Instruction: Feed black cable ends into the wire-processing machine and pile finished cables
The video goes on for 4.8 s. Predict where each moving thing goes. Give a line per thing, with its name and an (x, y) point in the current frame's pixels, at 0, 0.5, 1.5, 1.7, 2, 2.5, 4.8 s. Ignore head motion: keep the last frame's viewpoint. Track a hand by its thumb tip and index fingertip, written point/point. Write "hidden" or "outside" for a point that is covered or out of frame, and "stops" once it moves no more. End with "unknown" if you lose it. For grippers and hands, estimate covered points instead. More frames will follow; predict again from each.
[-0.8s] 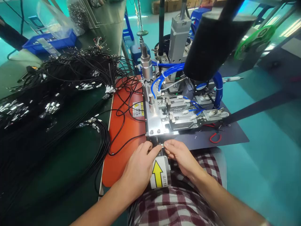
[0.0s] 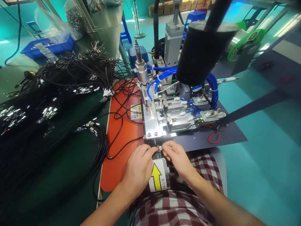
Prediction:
black cable with stripped end: (159, 149) (160, 148) (137, 155) (137, 156) (136, 155) (128, 135) (128, 135)
left hand: (150, 156)/(158, 150) (151, 156)/(159, 148) (131, 180)/(128, 161) (130, 177)/(129, 159) (129, 174)/(129, 157) (127, 176)/(128, 158) (112, 181)/(123, 167)
right hand: (162, 143)/(165, 150) (162, 141)/(166, 151) (160, 145)/(165, 153) (160, 144)/(166, 153) (164, 143)/(166, 152) (184, 151)/(182, 158) (130, 225)/outside

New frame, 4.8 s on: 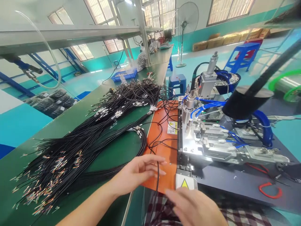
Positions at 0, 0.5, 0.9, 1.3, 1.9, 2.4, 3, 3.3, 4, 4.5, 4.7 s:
black cable with stripped end: (158, 179) (176, 177) (183, 169) (190, 186) (197, 176) (197, 179) (195, 176) (196, 181) (195, 185) stops
left hand: (157, 169)/(164, 163) (161, 178)/(159, 179) (167, 173)/(167, 178) (179, 192)/(186, 182) (196, 177)/(204, 180) (197, 177)/(203, 170) (195, 174)/(197, 170) (200, 182)/(200, 176) (197, 178)/(193, 186) stops
right hand: (166, 208)/(157, 206) (193, 183)/(192, 184) (203, 180)/(199, 179) (179, 185)/(170, 184) (212, 172)/(205, 177) (208, 173)/(206, 181) (202, 174)/(199, 183) (199, 181)/(199, 188) (197, 186)/(199, 197) (196, 182)/(198, 193) (197, 185)/(198, 194)

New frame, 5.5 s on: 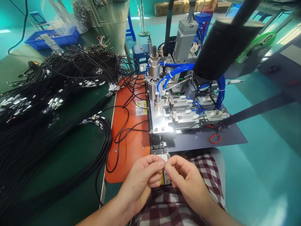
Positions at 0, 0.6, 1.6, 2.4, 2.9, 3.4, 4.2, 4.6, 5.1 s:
black cable with stripped end: (165, 164) (167, 167) (166, 166) (166, 165) (166, 166) (166, 165) (163, 143) stops
left hand: (166, 160)/(163, 168) (169, 166)/(166, 171) (168, 163)/(162, 168) (167, 161)/(162, 167) (168, 160)/(162, 169) (168, 162)/(164, 169) (154, 149)/(161, 144) stops
right hand: (166, 165)/(167, 172) (172, 165)/(172, 172) (170, 161)/(169, 165) (167, 161)/(169, 168) (168, 160)/(170, 168) (169, 161)/(170, 170) (168, 139)/(170, 147) stops

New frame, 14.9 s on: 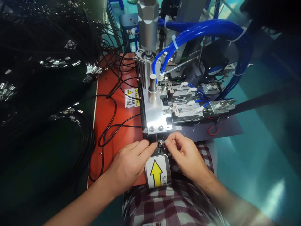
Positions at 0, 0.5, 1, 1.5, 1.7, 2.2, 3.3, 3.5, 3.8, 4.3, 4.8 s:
black cable with stripped end: (159, 143) (159, 144) (159, 143) (159, 143) (159, 143) (159, 143) (159, 144) (159, 144) (159, 143) (160, 143) (115, 186)
left hand: (149, 153)/(157, 144) (149, 153)/(157, 144) (149, 154)/(157, 144) (149, 154)/(157, 145) (148, 154)/(157, 144) (146, 153)/(157, 144) (148, 153)/(157, 144) (148, 153)/(157, 144) (148, 152)/(157, 143) (148, 152)/(156, 143) (151, 163)/(160, 146)
right hand: (168, 141)/(169, 147) (168, 140)/(170, 148) (168, 140)/(170, 147) (168, 139)/(169, 145) (169, 137)/(168, 143) (164, 138)/(163, 142) (167, 146)/(165, 150) (167, 142)/(167, 147) stops

